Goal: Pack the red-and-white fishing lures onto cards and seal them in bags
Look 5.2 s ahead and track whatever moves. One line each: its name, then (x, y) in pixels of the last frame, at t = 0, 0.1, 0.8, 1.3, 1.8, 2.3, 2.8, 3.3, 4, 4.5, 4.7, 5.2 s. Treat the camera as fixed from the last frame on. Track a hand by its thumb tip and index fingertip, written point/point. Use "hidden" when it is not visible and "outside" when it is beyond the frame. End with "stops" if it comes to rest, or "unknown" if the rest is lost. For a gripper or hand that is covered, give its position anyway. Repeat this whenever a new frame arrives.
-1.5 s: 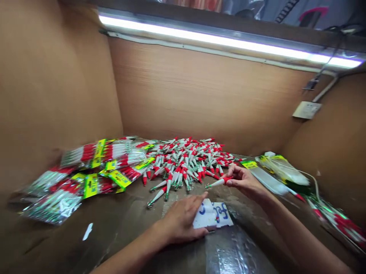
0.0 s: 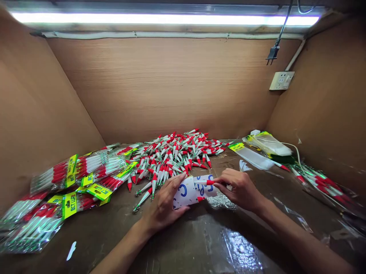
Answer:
white folded card with blue lettering: (193, 191) (195, 194) (195, 216) (192, 220) (193, 207) (198, 205) (196, 208) (194, 209) (195, 212) (194, 214) (198, 218) (194, 222)
red-and-white fishing lure: (207, 183) (204, 186) (201, 205) (199, 213) (201, 207) (210, 207) hidden hidden hidden hidden hidden hidden
red-and-white fishing lure: hidden hidden hidden hidden (204, 165) (209, 199) (207, 204) hidden hidden hidden hidden hidden
left hand: (185, 205)/(186, 176) (186, 208)/(188, 178) (193, 236)/(198, 196) (191, 237)/(197, 200) (189, 228)/(185, 181) (194, 226)/(194, 184) (193, 226)/(197, 191) (194, 231)/(200, 195) (194, 232)/(199, 194) (195, 234)/(201, 195) (195, 239)/(199, 195) (192, 245)/(198, 200)
right hand: (214, 186)/(212, 186) (212, 188)/(210, 189) (185, 184)/(181, 186) (149, 182)/(151, 183) (212, 167)/(212, 167) (214, 200)/(212, 201) (218, 215)/(209, 205) (214, 217)/(205, 206) (204, 206)/(203, 211) (209, 212)/(205, 215) (205, 191)/(201, 192) (147, 190)/(144, 192)

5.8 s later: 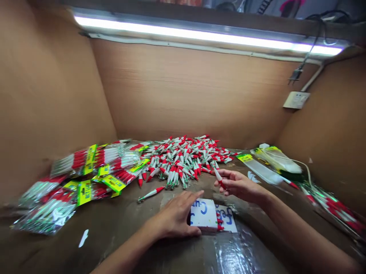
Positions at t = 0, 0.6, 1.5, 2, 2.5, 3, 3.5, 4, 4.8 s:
white folded card with blue lettering: (212, 215) (216, 205) (207, 222) (210, 217) (217, 216) (217, 216) (217, 216) (217, 216) (220, 205)
red-and-white fishing lure: (218, 177) (220, 201) hidden hidden hidden hidden hidden hidden hidden
red-and-white fishing lure: (152, 194) (152, 194) (152, 195) (184, 184) (197, 193) (197, 193) (199, 196) (207, 199) (229, 198)
left hand: (199, 238)/(205, 193) (199, 223)/(203, 187) (204, 238)/(204, 202) (205, 240)/(207, 195) (204, 194)/(205, 191) (202, 194)/(203, 193) (203, 197)/(205, 198) (210, 201)/(213, 197) (207, 225)/(209, 187)
right hand: (224, 182)/(216, 175) (227, 205)/(223, 204) (169, 196)/(167, 195) (185, 189)/(183, 187) (204, 198)/(201, 197) (210, 190)/(208, 198) (218, 195)/(219, 202) (264, 249)/(259, 243) (243, 199)/(238, 198)

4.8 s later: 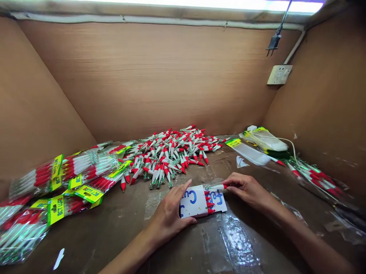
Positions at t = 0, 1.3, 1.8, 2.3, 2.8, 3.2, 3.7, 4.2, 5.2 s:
white folded card with blue lettering: (200, 201) (208, 212) (208, 216) (195, 215) (211, 216) (223, 216) (203, 215) (208, 214) (207, 216)
clear plastic bag with yellow-green header: (248, 151) (241, 149) (209, 160) (160, 207) (166, 204) (172, 213) (169, 220) (160, 216) (168, 217)
left hand: (193, 220)/(191, 182) (197, 230)/(200, 199) (186, 202)/(171, 167) (163, 184)/(165, 193) (169, 192)/(174, 194) (175, 200)/(179, 199) (177, 207)/(182, 197) (197, 235)/(188, 218) (205, 231)/(201, 233)
right hand: (228, 188)/(223, 187) (247, 156)/(247, 157) (227, 162)/(226, 164) (197, 225)/(190, 191) unknown

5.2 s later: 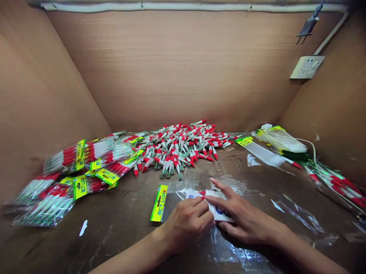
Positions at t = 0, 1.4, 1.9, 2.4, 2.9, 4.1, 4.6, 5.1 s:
white folded card with blue lettering: (216, 207) (195, 155) (168, 150) (177, 156) (181, 166) (242, 160) stops
clear plastic bag with yellow-green header: (178, 204) (204, 195) (184, 178) (186, 188) (185, 201) (194, 211) (214, 220) (219, 227)
left hand: (213, 221)/(209, 223) (212, 177)/(213, 158) (179, 167)/(180, 153) (179, 167)/(190, 152) (176, 176)/(197, 165) (172, 161)/(200, 157) (214, 208)/(217, 190) (219, 203)/(220, 189)
right hand: (227, 224)/(209, 196) (259, 199)/(271, 164) (241, 194)/(246, 165) (235, 195)/(237, 167) (220, 173)/(219, 146) (192, 192)/(182, 187) (214, 186)/(210, 183) (217, 190)/(210, 188)

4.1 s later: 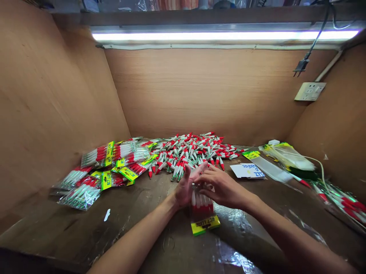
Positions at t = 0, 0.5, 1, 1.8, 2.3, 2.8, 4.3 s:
clear plastic bag with yellow-green header: (203, 207) (220, 220) (224, 227) (218, 218) (218, 217) (218, 213) (216, 203)
left hand: (187, 163)/(209, 163) (220, 208)/(223, 194) (225, 205)/(226, 195) (219, 189)/(218, 191) (220, 192)/(218, 196) (226, 204)/(219, 199) (220, 189)/(219, 186)
right hand: (203, 191)/(194, 186) (221, 190)/(217, 187) (224, 194)/(218, 192) (223, 187)/(223, 192) (223, 189)/(220, 192) (225, 185)/(223, 189) (219, 196)/(221, 197)

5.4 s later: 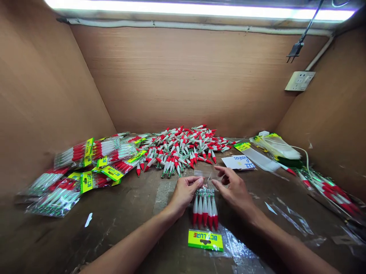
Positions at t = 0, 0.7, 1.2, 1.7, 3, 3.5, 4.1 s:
clear plastic bag with yellow-green header: (205, 215) (203, 227) (211, 219) (213, 216) (208, 219) stops
left hand: (206, 180)/(206, 180) (206, 187)/(209, 194) (207, 181)/(208, 176) (211, 182)/(210, 176) (205, 200)/(208, 178) (206, 203)/(208, 194) (197, 216)/(191, 187)
right hand: (214, 180)/(213, 172) (208, 178)/(207, 181) unknown

